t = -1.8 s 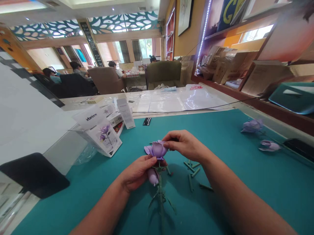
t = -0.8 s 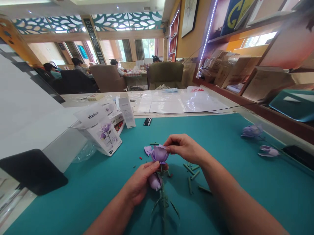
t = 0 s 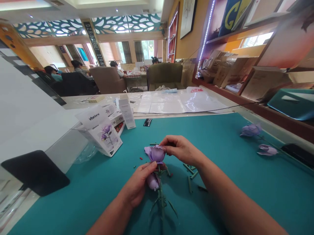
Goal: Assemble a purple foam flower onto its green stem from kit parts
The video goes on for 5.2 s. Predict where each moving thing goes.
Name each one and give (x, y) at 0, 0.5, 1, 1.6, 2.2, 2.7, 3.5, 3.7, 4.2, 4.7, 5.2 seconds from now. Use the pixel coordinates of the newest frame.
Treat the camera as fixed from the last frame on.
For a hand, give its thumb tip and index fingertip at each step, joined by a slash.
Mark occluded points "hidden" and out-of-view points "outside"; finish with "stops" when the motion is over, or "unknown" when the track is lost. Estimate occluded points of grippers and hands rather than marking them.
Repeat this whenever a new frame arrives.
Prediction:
purple flower on green stem: (158, 170) (155, 172) (152, 171) (144, 158) (144, 156) (146, 156) (143, 163) (135, 162) (138, 164) (145, 169) (147, 169)
purple petal: hidden hidden hidden hidden hidden hidden (156, 155) (156, 155) (157, 150) (158, 146) (155, 150)
left hand: (159, 161)/(164, 166) (156, 162)/(162, 166) (152, 162)/(158, 164) (143, 150)/(152, 152) (143, 149)/(152, 148) (144, 147)/(154, 146) (141, 145)/(149, 145) (135, 146)/(144, 147) (138, 152)/(149, 154) (145, 156)/(154, 159) (148, 158)/(155, 159)
right hand: (161, 150)/(159, 150) (168, 152)/(173, 161) (148, 189)/(157, 193) (138, 174)/(146, 178) (142, 168)/(150, 174) (143, 166)/(151, 172) (164, 144)/(163, 150) (161, 154)/(157, 153) (158, 149)/(160, 152) (158, 147)/(161, 149) (155, 150)/(160, 154)

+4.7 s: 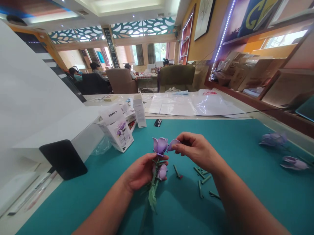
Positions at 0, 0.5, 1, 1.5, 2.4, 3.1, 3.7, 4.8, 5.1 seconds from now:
purple flower on green stem: (157, 166) (159, 167) (160, 166) (164, 167) (165, 169) (165, 171) (158, 169) (133, 155) (137, 158)
purple petal: (173, 145) (169, 149) (169, 147) (172, 148) (170, 150) (171, 152) hidden hidden hidden
left hand: (157, 154)/(166, 158) (160, 156)/(167, 157) (161, 155)/(167, 156) (163, 155)/(170, 158) (164, 159)/(170, 161) (164, 160)/(169, 162) (156, 156)/(162, 156) (132, 142)/(137, 145) (136, 144)/(141, 147)
right hand: (171, 145)/(174, 149) (167, 149)/(172, 153) (168, 148)/(172, 152) (171, 147)/(173, 149) (171, 149)/(172, 152) (171, 152)/(172, 154) (174, 138)/(171, 141) (153, 153)/(152, 155) (157, 149)/(159, 151)

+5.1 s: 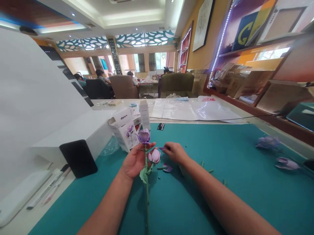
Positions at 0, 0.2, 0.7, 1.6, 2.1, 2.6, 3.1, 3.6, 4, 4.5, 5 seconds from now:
purple flower on green stem: (146, 155) (149, 158) (155, 162) (163, 164) (166, 165) (169, 170) (169, 171) (169, 167) (171, 169) (172, 172) (172, 174)
purple petal: (163, 149) (171, 146) (176, 140) (172, 144) (172, 144) (173, 149) (173, 151) (171, 148) (172, 149) (173, 152) (173, 153)
left hand: (145, 144)/(150, 145) (149, 146)/(155, 147) (157, 150)/(166, 153) (163, 152)/(171, 156) (165, 153)/(174, 155) (168, 159)/(177, 161) (168, 160)/(177, 163) (170, 159)/(177, 159) (170, 161)/(177, 160) (170, 162)/(178, 163) (170, 163)/(177, 163)
right hand: (163, 150)/(164, 152) (169, 146)/(170, 149) (177, 140)/(174, 141) (176, 142)/(176, 144) (176, 141)/(176, 144) (176, 145)/(176, 148) (175, 146)/(176, 150) (175, 146)/(176, 149) (175, 146)/(176, 149) (175, 148)/(175, 151) (175, 150)/(175, 153)

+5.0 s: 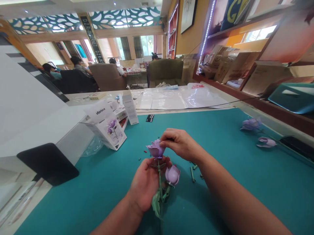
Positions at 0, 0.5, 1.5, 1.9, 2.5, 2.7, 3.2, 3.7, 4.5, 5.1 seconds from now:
purple flower on green stem: (159, 170) (135, 160) (73, 175) (78, 174) (87, 176) (86, 177) (86, 176) (84, 176) (82, 176) (80, 177)
white flower kit box: hidden hidden (107, 123) (143, 130) (194, 153) (196, 156) (199, 152) (202, 148) (210, 139) (216, 134)
pile of purple petals and green parts: hidden hidden hidden hidden hidden (176, 163) (176, 164) (171, 159) (175, 159) (178, 159)
left hand: (157, 158)/(165, 157) (134, 148)/(140, 146) (70, 161)/(71, 158) (74, 162)/(78, 155) (83, 163)/(85, 158) (82, 163)/(84, 158) (80, 162)/(82, 156) (78, 162)/(82, 156) (76, 162)/(76, 159) (74, 163)/(74, 159)
right hand: (161, 143)/(162, 147) (166, 130)/(165, 135) (100, 141)/(118, 117) (148, 143)/(151, 115) (203, 163)/(191, 137) (207, 163)/(193, 140) (209, 158)/(191, 138) (216, 158)/(194, 137) (227, 152)/(199, 129) (228, 144)/(201, 126)

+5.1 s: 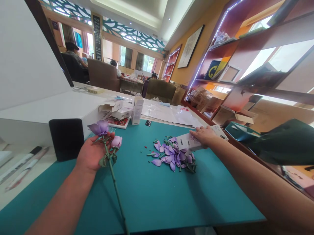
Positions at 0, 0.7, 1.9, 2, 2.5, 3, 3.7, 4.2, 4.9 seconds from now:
purple flower on green stem: (106, 149) (106, 150) (81, 146) (81, 144) (91, 145) (133, 135) (148, 138) (152, 143) (148, 143)
white flower kit box: (199, 139) (203, 135) (126, 123) (120, 124) (109, 119) stops
pile of purple petals and green parts: (172, 155) (178, 152) stops
left hand: (103, 138)/(108, 134) (101, 138)/(109, 132) (75, 133)/(79, 126) (73, 132)/(78, 126) (87, 136)/(93, 128) (133, 128)/(136, 125) (148, 133)/(152, 130) (153, 135)/(157, 134) (148, 135)/(153, 134)
right hand: (205, 146)/(190, 134) (203, 137)/(192, 129) (121, 132)/(131, 116) (114, 132)/(126, 114) (137, 125)/(140, 117) (176, 127)/(176, 125) (173, 135)/(172, 133) (179, 138)/(174, 138) (157, 147)/(157, 143)

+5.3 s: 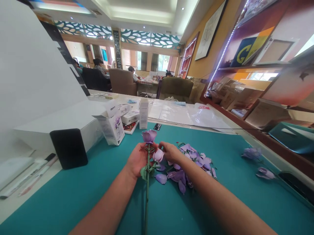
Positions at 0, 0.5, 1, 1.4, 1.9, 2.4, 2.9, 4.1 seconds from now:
purple flower on green stem: (149, 155) (155, 159) (164, 166) (166, 169) (165, 174) (165, 174) (165, 175) (152, 156)
purple petal: (161, 149) (177, 138) (186, 140) (184, 148) (173, 153) (172, 154) (170, 154) hidden
left hand: (149, 144)/(155, 144) (154, 147)/(160, 146) (164, 153)/(168, 154) (165, 157)/(170, 158) (160, 161)/(169, 161) (162, 161)/(171, 162) (162, 161)/(171, 162) (149, 140)/(155, 140)
right hand: (163, 153)/(159, 150) (177, 143)/(177, 140) (184, 142)/(185, 144) (186, 147)/(185, 149) (177, 152)/(177, 155) (175, 152)/(176, 155) (174, 153)/(174, 156) (155, 208)/(157, 214)

